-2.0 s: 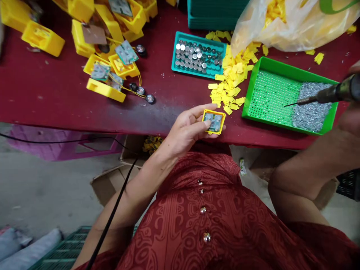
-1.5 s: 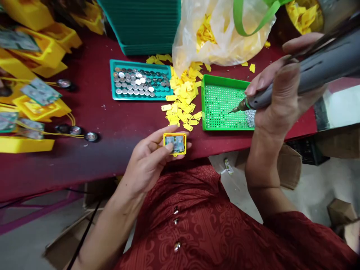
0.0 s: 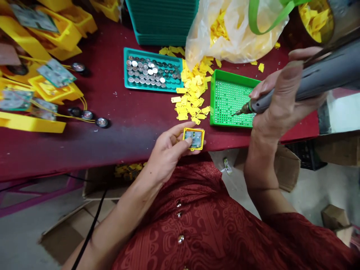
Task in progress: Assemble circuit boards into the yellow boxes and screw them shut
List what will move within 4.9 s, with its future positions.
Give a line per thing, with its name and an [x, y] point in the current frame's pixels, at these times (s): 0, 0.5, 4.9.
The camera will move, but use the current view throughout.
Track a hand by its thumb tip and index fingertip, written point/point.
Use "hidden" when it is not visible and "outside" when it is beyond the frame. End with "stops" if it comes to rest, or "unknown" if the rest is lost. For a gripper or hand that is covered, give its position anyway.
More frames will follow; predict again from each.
yellow box with fitted circuit board: [193, 139] [193, 139] [132, 140]
grey electric screwdriver: [307, 83] [305, 83] [281, 124]
left hand: [199, 136]/[197, 124] [199, 136]/[197, 125] [140, 131]/[146, 122]
right hand: [297, 57]/[294, 61] [280, 70]/[284, 70] [173, 87]/[171, 90]

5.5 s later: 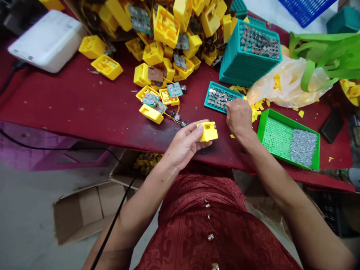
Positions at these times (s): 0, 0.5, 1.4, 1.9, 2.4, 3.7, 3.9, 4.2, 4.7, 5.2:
yellow box with fitted circuit board: [208, 132] [206, 129] [208, 133] [205, 134] [207, 134] [216, 139] [218, 143] [213, 138] stops
left hand: [209, 125]/[210, 122] [212, 126]/[209, 120] [214, 132]/[210, 124] [209, 135]/[206, 125] [215, 135]/[207, 124] [221, 139]/[218, 129] [224, 144]/[222, 136] [219, 139]/[217, 130] [219, 140]/[215, 129] [218, 138]/[213, 126]
right hand: [229, 107]/[224, 112] [208, 126]/[206, 127] [226, 109]/[225, 110] [224, 106]/[221, 108] [209, 132]/[208, 133] [229, 136]/[227, 138] [225, 138]/[225, 142] [238, 133]/[234, 135] [229, 129]/[223, 130] [230, 130]/[230, 131]

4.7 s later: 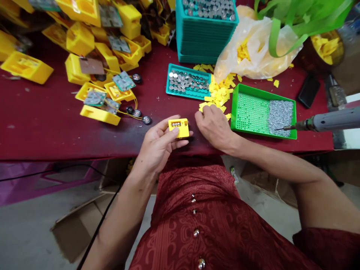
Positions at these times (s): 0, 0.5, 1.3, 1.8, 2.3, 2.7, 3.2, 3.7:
yellow box with fitted circuit board: [179, 128] [182, 128] [187, 130] [195, 137] [224, 152] [218, 138] [211, 134] [211, 131]
grey electric screwdriver: [332, 121] [332, 121] [332, 121] [332, 121] [332, 121] outside outside [349, 99]
small yellow battery cover: hidden [191, 120] [187, 125] [196, 133] [226, 148] [218, 134] [211, 130] [211, 127]
left hand: [185, 129]/[181, 118] [186, 128]/[181, 116] [189, 126]/[189, 121] [205, 138]/[199, 128] [232, 156]/[227, 144] [229, 143]/[217, 129] [222, 138]/[211, 125] [220, 134]/[212, 121]
right hand: [201, 116]/[198, 118] [194, 116]/[195, 117] [190, 128]/[199, 125] [194, 140]/[199, 134] [222, 154]/[226, 149] outside [323, 95]/[328, 89] [315, 94]/[315, 86]

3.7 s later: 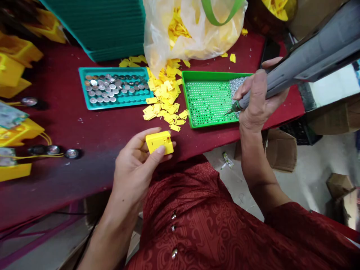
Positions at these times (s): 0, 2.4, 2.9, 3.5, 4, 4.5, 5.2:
yellow box with fitted circuit board: [159, 143] [182, 155] [170, 182] hidden hidden hidden hidden
grey electric screwdriver: [295, 67] hidden [212, 150] stops
small yellow battery cover: [158, 139] [181, 150] hidden hidden hidden hidden hidden
yellow box with wired board: [15, 171] [15, 171] [15, 171] [15, 171] outside outside outside
left hand: [170, 145]/[160, 130] [189, 152]/[192, 156] [167, 194]/[175, 183] [21, 176]/outside [23, 197]/outside unknown

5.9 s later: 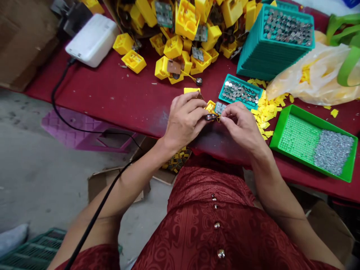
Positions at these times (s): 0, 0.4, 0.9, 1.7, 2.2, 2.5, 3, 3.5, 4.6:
open yellow box: [211, 110] [211, 110] [221, 122] [212, 133] [211, 135] [209, 126] [209, 133] [213, 131] [223, 136]
green circuit board with wired buzzer: [221, 109] [227, 113] [230, 117] [222, 129] [222, 130] [217, 128] [222, 117] [220, 110] [229, 115]
left hand: [206, 116]/[209, 116] [194, 113]/[200, 110] [223, 125]/[229, 116] [229, 126]/[216, 135] [230, 124]/[213, 133] [225, 115]/[216, 124] [211, 118]/[219, 131] [214, 123]/[219, 116] [229, 134]/[230, 124]
right hand: [222, 118]/[223, 121] [228, 128]/[227, 131] [232, 135]/[228, 131] [237, 142]/[226, 141] [225, 141]/[232, 138] [230, 136]/[231, 136] [227, 98]/[225, 97] [223, 136]/[223, 133] [228, 141]/[225, 138]

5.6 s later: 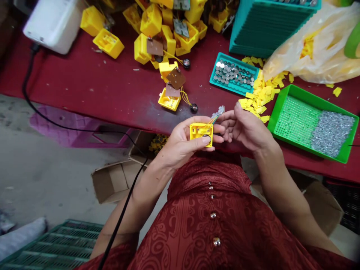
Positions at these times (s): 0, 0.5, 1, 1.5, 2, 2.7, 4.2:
grey electric screwdriver: [326, 141] [326, 141] [326, 141] [326, 141] hidden hidden outside
open yellow box: [201, 134] [189, 137] [181, 134] [194, 134] [198, 134] [202, 136] [248, 136]
green circuit board with wired buzzer: [218, 113] [199, 117] [183, 145] [192, 141] [199, 136] [203, 136] [248, 136]
left hand: [218, 139]/[211, 122] [202, 133]/[196, 126] [183, 135]/[187, 123] [193, 135]/[196, 122] [202, 145]/[202, 121] [211, 140]/[207, 123] [260, 138]/[251, 126]
right hand: [230, 104]/[217, 121] [197, 119]/[204, 110] [192, 145]/[187, 150] [199, 139]/[193, 144] [204, 132]/[202, 134] [205, 128]/[205, 133] outside/[346, 96]

